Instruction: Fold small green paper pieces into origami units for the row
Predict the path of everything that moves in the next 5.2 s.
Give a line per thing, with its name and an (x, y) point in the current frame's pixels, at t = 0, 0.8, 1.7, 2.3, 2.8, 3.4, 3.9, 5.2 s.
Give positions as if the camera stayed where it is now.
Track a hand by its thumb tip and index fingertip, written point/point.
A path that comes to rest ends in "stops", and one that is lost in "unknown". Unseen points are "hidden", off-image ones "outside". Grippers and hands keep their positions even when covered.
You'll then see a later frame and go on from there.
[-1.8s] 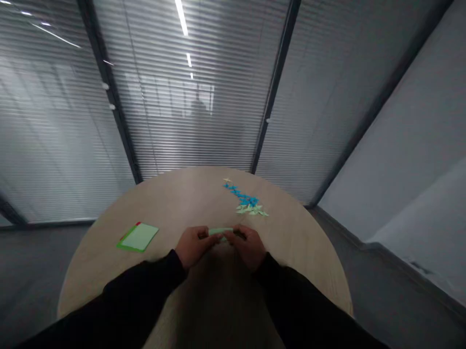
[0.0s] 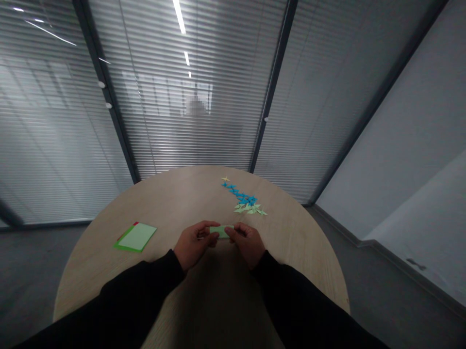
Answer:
left hand: (219, 234)/(219, 226) (220, 235)/(220, 229) (220, 228)/(219, 233) (221, 230)/(220, 234) (221, 230)/(221, 233) (215, 225)/(216, 228) (223, 227)/(222, 232) (217, 232)/(227, 233)
right hand: (226, 227)/(231, 236) (222, 233)/(228, 240) (226, 226)/(228, 235) (225, 227)/(226, 235) (226, 227)/(227, 235) (218, 230)/(219, 237) (217, 232)/(219, 241) (220, 244)/(214, 255)

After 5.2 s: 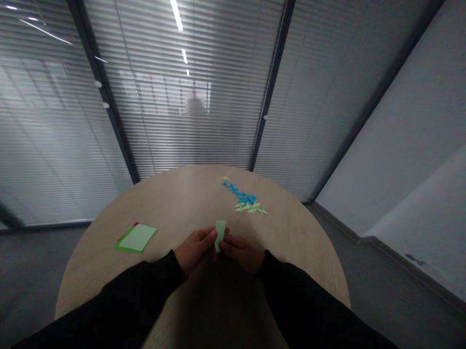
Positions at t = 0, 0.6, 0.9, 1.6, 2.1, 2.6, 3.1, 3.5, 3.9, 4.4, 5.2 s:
light green origami paper: (220, 234) (216, 226) (214, 227) (221, 220) (220, 224) (222, 231) (223, 235) (224, 235) (224, 235) (222, 233) (219, 227)
left hand: (217, 231)/(227, 232) (218, 231)/(220, 224) (217, 226)/(218, 225) (210, 229)/(216, 221) (215, 231)/(211, 234) (220, 233)/(219, 227) (220, 235)/(221, 230) (220, 234)/(221, 230) (220, 233)/(222, 230) (216, 227)/(213, 226) (223, 230)/(218, 241)
right hand: (221, 243)/(215, 255) (216, 243)/(216, 235) (218, 238)/(226, 241) (234, 231)/(227, 227) (226, 235)/(229, 233) (225, 233)/(225, 229) (226, 231)/(226, 232) (225, 231)/(225, 233) (225, 230)/(226, 233) (227, 229)/(230, 234) (227, 229)/(230, 234)

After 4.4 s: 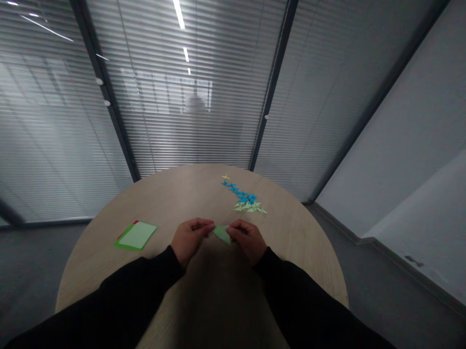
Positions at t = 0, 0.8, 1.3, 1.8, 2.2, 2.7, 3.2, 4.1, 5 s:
light green origami paper: (222, 233) (219, 226) (224, 222) (222, 224) (215, 227) (213, 231) (219, 227) (224, 223) (225, 234)
left hand: (216, 226)/(213, 226) (223, 229)/(218, 240) (224, 233)/(222, 242) (218, 225)/(221, 231) (213, 218)/(213, 228) (211, 216)/(211, 225) (217, 221)/(214, 215) (217, 231)/(218, 227) (224, 233)/(223, 238)
right hand: (227, 229)/(230, 233) (227, 228)/(230, 233) (232, 224)/(233, 230) (229, 226)/(230, 232) (219, 234)/(223, 240) (216, 238)/(218, 243) (217, 235)/(225, 242) (233, 232)/(228, 228) (226, 231)/(229, 235)

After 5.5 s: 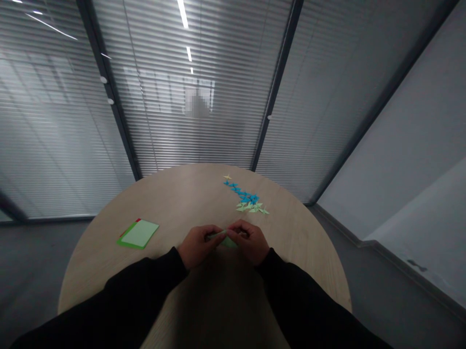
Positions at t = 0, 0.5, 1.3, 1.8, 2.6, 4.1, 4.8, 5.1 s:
light green origami paper: (226, 238) (225, 234) (218, 232) (221, 227) (227, 223) (215, 230) (220, 222) (219, 228)
left hand: (226, 235)/(226, 240) (219, 225)/(217, 224) (215, 218)/(215, 228) (220, 221)/(217, 231) (226, 233)/(226, 244) (213, 215)/(213, 222) (221, 223)/(214, 212) (218, 226)/(216, 218)
right hand: (227, 233)/(228, 233) (230, 228)/(233, 231) (224, 232)/(227, 237) (229, 227)/(232, 235) (236, 222)/(239, 231) (221, 235)/(223, 240) (220, 232)/(229, 241) (225, 231)/(232, 235)

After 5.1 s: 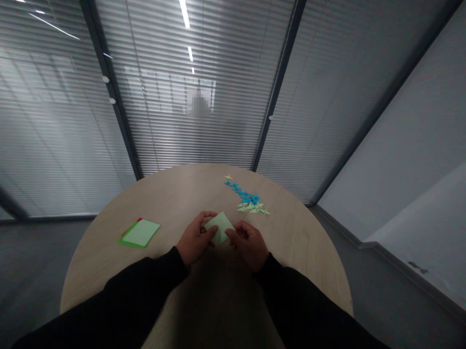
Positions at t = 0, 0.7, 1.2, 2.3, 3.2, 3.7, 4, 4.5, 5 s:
left hand: (220, 226)/(218, 218) (217, 231)/(217, 231) (221, 230)/(218, 226) (224, 230)/(224, 231) (216, 222)/(220, 230) (225, 231)/(224, 232) (224, 231)/(223, 233) (224, 232)/(221, 228) (223, 230)/(220, 230)
right hand: (226, 231)/(233, 235) (235, 234)/(232, 228) (229, 233)/(230, 225) (227, 230)/(231, 236) (225, 232)/(226, 234) (226, 235)/(227, 237) (226, 235)/(226, 235) (232, 231)/(230, 231) (231, 231)/(232, 230)

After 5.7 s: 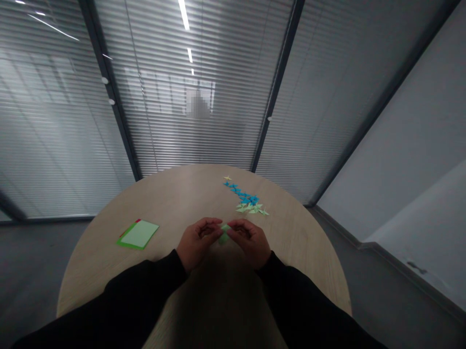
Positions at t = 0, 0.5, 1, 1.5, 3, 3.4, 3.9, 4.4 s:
left hand: (223, 232)/(221, 224) (224, 230)/(223, 233) (224, 230)/(222, 233) (225, 233)/(223, 239) (226, 235)/(224, 237) stops
right hand: (228, 231)/(228, 227) (227, 231)/(226, 228) (228, 229)/(232, 234) (230, 227)/(232, 232) (229, 232)/(232, 236) (228, 232)/(235, 232) (226, 233)/(227, 236) (228, 232)/(230, 228)

